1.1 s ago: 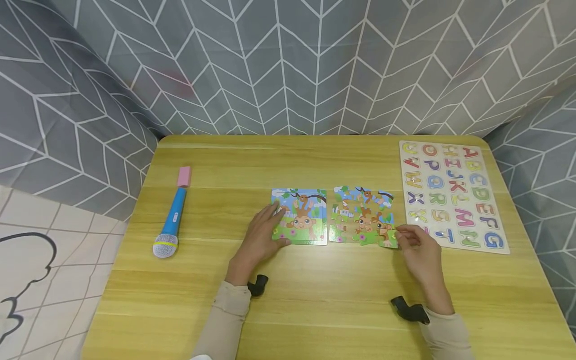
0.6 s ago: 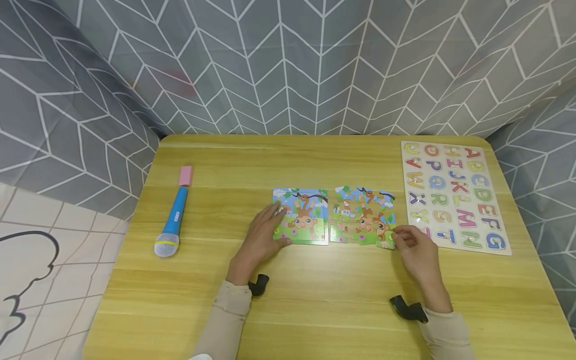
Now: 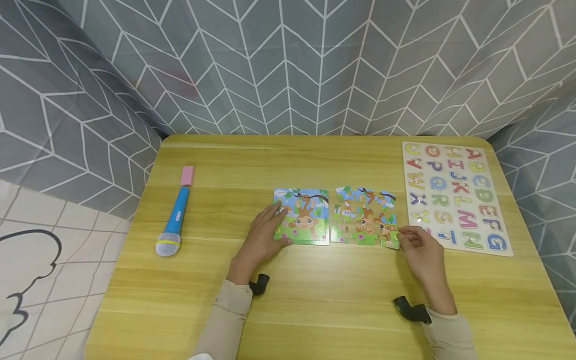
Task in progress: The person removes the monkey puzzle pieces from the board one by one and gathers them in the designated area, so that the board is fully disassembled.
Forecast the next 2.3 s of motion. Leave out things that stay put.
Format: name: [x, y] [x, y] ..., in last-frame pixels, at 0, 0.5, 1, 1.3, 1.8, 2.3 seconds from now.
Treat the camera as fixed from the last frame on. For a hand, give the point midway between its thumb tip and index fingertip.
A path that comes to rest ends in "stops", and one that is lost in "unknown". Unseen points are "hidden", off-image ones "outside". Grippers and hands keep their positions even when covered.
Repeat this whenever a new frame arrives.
right hand: [399, 234] [393, 233] [396, 235] [396, 235] [389, 240] [390, 242]

